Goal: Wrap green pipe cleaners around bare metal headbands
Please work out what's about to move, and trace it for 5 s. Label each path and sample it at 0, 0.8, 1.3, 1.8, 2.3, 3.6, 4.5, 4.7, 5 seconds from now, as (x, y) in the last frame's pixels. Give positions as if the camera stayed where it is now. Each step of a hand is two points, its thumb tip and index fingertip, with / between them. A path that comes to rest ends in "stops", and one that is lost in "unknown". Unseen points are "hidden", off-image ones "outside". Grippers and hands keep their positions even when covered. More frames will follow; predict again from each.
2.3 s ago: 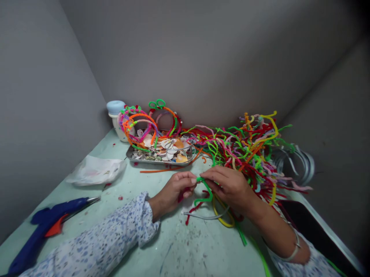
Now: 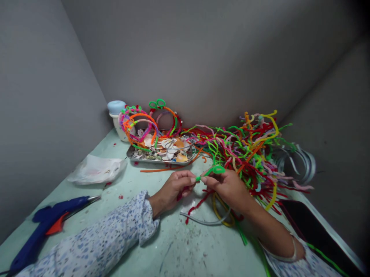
green pipe cleaner: (210, 171) (209, 167) (209, 164) (208, 163) (208, 165) (209, 165) (202, 161) stops
left hand: (197, 180)/(193, 184) (193, 174)/(189, 178) (194, 175)/(190, 179) (193, 175)/(190, 179) (193, 175)/(189, 178) (194, 177)/(191, 179) stops
right hand: (203, 177)/(203, 183) (205, 177)/(199, 173) (205, 178)/(200, 173) (205, 179)/(199, 173) (205, 180)/(199, 172) (206, 176)/(204, 174) (206, 177)/(200, 172) stops

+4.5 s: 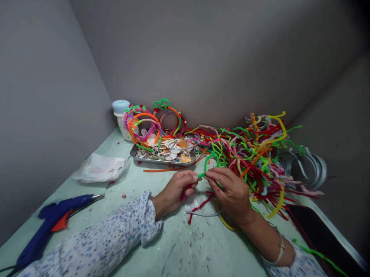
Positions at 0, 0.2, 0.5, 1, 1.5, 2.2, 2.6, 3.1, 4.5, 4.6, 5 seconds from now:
green pipe cleaner: (207, 162) (207, 163) (206, 162) (206, 165) (206, 167) (203, 175) (205, 175) (206, 180) (211, 187) stops
right hand: (211, 179)/(205, 174) (210, 179)/(204, 174) (210, 179)/(204, 174) (208, 179)/(204, 176) (209, 179)/(204, 175) (207, 178)/(205, 179) (207, 174)/(206, 180) (209, 174)/(208, 183) (209, 174)/(216, 186) stops

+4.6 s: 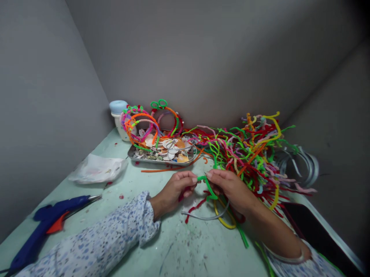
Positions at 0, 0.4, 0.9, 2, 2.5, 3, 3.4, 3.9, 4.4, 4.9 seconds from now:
green pipe cleaner: (208, 185) (208, 186) (208, 187) (217, 179) (216, 172) (213, 170) (214, 168) (208, 163) stops
right hand: (206, 174)/(213, 186) (206, 174)/(212, 187) (210, 183)/(203, 180) (203, 181)/(204, 182) (204, 180)/(209, 185) (204, 175)/(204, 174) (206, 175)/(213, 185) (204, 174)/(206, 170) (205, 176)/(201, 172) (206, 175)/(201, 173)

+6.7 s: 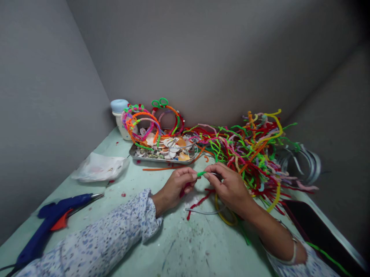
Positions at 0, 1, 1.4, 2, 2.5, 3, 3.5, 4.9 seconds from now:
metal headband partly wrapped in magenta: (205, 173) (207, 161) (207, 163) (206, 164) (202, 166) stops
green pipe cleaner: (201, 174) (200, 161) (199, 164) (200, 163) (202, 166) (201, 169) (201, 174) (199, 176)
left hand: (198, 177)/(196, 179) (194, 167)/(192, 170) (197, 171)/(196, 171) (195, 165)/(196, 166) (194, 169)/(195, 168) (194, 169)/(193, 172) stops
right hand: (206, 173)/(204, 174) (217, 163)/(211, 163) (216, 163)/(212, 164) (214, 166)/(209, 167) (215, 168)/(207, 169) (212, 168)/(205, 170) stops

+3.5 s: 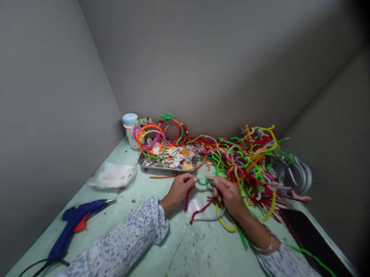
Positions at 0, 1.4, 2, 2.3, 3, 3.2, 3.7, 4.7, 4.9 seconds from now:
green pipe cleaner: (204, 183) (202, 185) (203, 187) (203, 187) (201, 186) (200, 186) (199, 184) (204, 176) (203, 173)
left hand: (199, 178)/(196, 183) (198, 178)/(196, 183) (199, 178)/(196, 184) (198, 179)/(196, 184) (197, 184)/(196, 178) (195, 184)/(196, 180) (194, 184)/(196, 182) (200, 182)/(193, 183) (200, 181)/(194, 183)

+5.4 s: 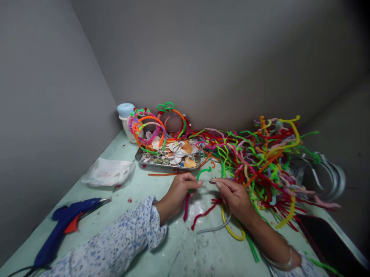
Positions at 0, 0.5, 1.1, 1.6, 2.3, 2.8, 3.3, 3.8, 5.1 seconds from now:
metal headband partly wrapped in magenta: (207, 181) (207, 181) (208, 179) (208, 178) (207, 180) (208, 180) (208, 179) (214, 178) (222, 170)
green pipe cleaner: (202, 171) (201, 171) (201, 172) (203, 171) (203, 171) (203, 174) (203, 172) (207, 172) (216, 169)
left hand: (203, 184)/(196, 185) (203, 185)/(196, 185) (200, 184)/(198, 178) (199, 184)/(202, 180) (200, 183)/(202, 181) (200, 183)/(202, 183) (198, 177)/(199, 187) (204, 185)/(203, 189) (206, 193)/(209, 189)
right hand: (217, 183)/(209, 181) (216, 183)/(209, 182) (217, 180)/(211, 182) (217, 180)/(210, 180) (217, 181)/(211, 182) (217, 181)/(210, 182) (219, 180)/(212, 180) (221, 178)/(216, 176) (231, 171)/(227, 170)

